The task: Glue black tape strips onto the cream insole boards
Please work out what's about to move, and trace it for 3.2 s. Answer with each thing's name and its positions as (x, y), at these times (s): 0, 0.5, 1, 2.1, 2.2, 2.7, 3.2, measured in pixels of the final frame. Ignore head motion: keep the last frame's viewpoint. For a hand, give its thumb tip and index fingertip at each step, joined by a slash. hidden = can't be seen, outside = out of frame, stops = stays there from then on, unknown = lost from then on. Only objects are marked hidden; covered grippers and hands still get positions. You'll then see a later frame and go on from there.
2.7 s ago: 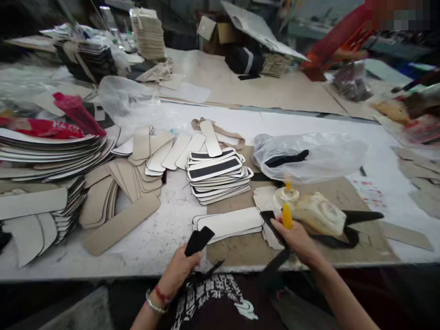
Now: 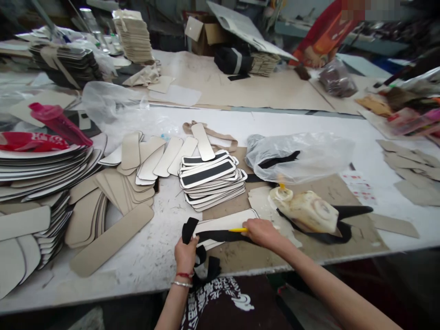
yellow glue brush: (241, 230) (251, 213) (251, 211) (258, 219) (257, 218) (264, 223) (268, 236)
bunch of black tape strips: (189, 231) (190, 231) (190, 229) (189, 234) (185, 236) (173, 239) (168, 240)
black tape strip: (223, 237) (226, 228) (226, 227) (227, 227) (224, 229) (220, 234) (218, 243)
cream insole board: (225, 227) (225, 227) (225, 227) (227, 228) (224, 230) (220, 235) (218, 244)
left hand: (197, 235)/(194, 239) (201, 235)/(196, 239) (201, 235)/(196, 240) (201, 237)/(195, 241) (198, 239)/(193, 245) (186, 241)/(183, 251) (182, 242)/(182, 242)
right hand: (243, 233)/(245, 232) (250, 218)/(253, 215) (250, 216)/(252, 214) (256, 220)/(255, 219) (253, 219)/(254, 221) (251, 225)/(256, 231) (252, 238)/(262, 246)

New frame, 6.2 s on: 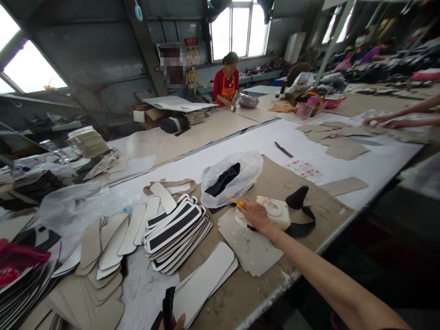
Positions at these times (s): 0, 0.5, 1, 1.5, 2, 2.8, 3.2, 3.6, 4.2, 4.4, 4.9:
yellow glue brush: (241, 204) (243, 227) (250, 239) (212, 279) (205, 288) (214, 290) (201, 304) (202, 289) (219, 268) (225, 261) (231, 266)
right hand: (239, 206)/(240, 205) (240, 225)/(237, 223) (248, 235)/(245, 233) (204, 282)/(206, 278) (199, 289)/(201, 289) (211, 287)/(207, 283) (198, 301)/(194, 299) (194, 295)/(193, 292) (214, 269)/(213, 266) (220, 262)/(218, 259) (226, 266)/(223, 261)

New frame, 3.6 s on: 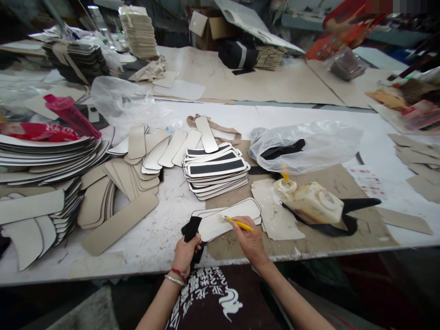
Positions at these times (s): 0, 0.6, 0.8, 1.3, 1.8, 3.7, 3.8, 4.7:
yellow glue brush: (239, 224) (258, 218) (265, 215) (276, 222) (235, 223) (223, 226) (212, 224) (221, 223)
black tape strip: hidden hidden hidden hidden (217, 272) (224, 235) (216, 231) (220, 230)
left hand: (201, 234)/(199, 239) (201, 234)/(199, 238) (202, 234)/(199, 238) (202, 233)/(199, 238) (206, 236)/(210, 243) unknown
right hand: (232, 224)/(229, 222) (253, 216)/(251, 213) (260, 214)/(258, 211) (271, 220)/(267, 215) (226, 226)/(224, 227) (225, 232)/(228, 231) (214, 229)/(217, 228) (226, 228)/(230, 225)

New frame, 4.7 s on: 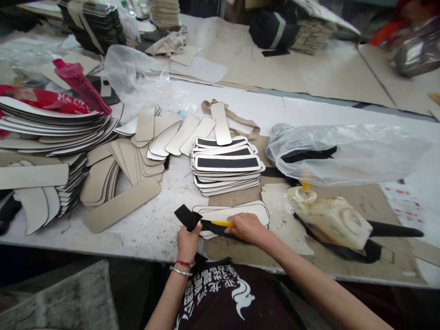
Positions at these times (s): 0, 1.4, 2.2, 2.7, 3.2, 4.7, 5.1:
yellow glue brush: (223, 224) (259, 202) (278, 213) (279, 175) (279, 182) (283, 228) (307, 223)
bunch of black tape strips: (188, 219) (188, 218) (182, 226) (172, 171) (178, 172) (194, 216) (193, 218)
black tape strip: (221, 230) (226, 218) (229, 219) (223, 173) (224, 158) stops
cream insole board: (232, 219) (232, 219) (231, 221) (224, 173) (224, 159) stops
left hand: (201, 223)/(199, 225) (204, 223)/(199, 234) (203, 228)/(200, 234) (196, 173)/(189, 178) (193, 177)/(192, 183) (202, 224)/(198, 228) (204, 225)/(198, 229)
right hand: (228, 230)/(233, 227) (260, 207)/(265, 207) (269, 215)/(268, 216) (268, 166)/(268, 177) (270, 174)/(263, 183) (267, 220)/(265, 215) (296, 216)/(294, 210)

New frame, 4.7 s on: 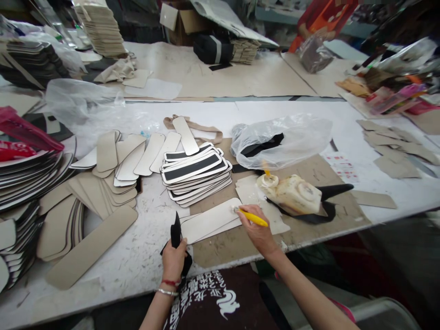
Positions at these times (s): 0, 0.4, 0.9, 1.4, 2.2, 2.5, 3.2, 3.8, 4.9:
yellow glue brush: (252, 216) (271, 206) (239, 225) (247, 215) (232, 238) (211, 248) (213, 227) (247, 214) (206, 231)
bunch of black tape strips: (176, 233) (175, 235) (175, 235) (175, 235) (176, 235) (176, 234) (175, 240) (174, 238) (173, 251)
right hand: (238, 214)/(236, 210) (262, 202)/(260, 197) (229, 225)/(226, 220) (242, 214)/(239, 211) (225, 232)/(219, 227) (209, 244)/(201, 240) (202, 230)/(202, 229) (240, 213)/(238, 211) (198, 246)/(196, 237)

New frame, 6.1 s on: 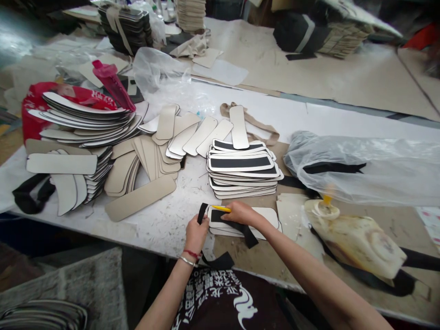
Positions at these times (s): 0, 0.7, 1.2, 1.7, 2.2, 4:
yellow glue brush: (223, 209) (221, 209) (260, 219) (268, 212) (268, 211) (430, 233)
bunch of black tape strips: (202, 215) (205, 211) (202, 212) (205, 217) (206, 218) (194, 182)
black tape strip: (239, 226) (235, 224) (236, 223) (233, 220) (235, 221) (237, 150)
left hand: (208, 218)/(208, 218) (211, 215)/(209, 217) (211, 218)/(207, 222) (214, 224)/(208, 228) (215, 223)/(208, 228) (206, 184)/(197, 186)
right hand: (223, 218)/(227, 218) (221, 216)/(226, 214) (257, 226)/(261, 227) (268, 216)/(270, 216) (268, 215)/(269, 216) (422, 216)/(387, 217)

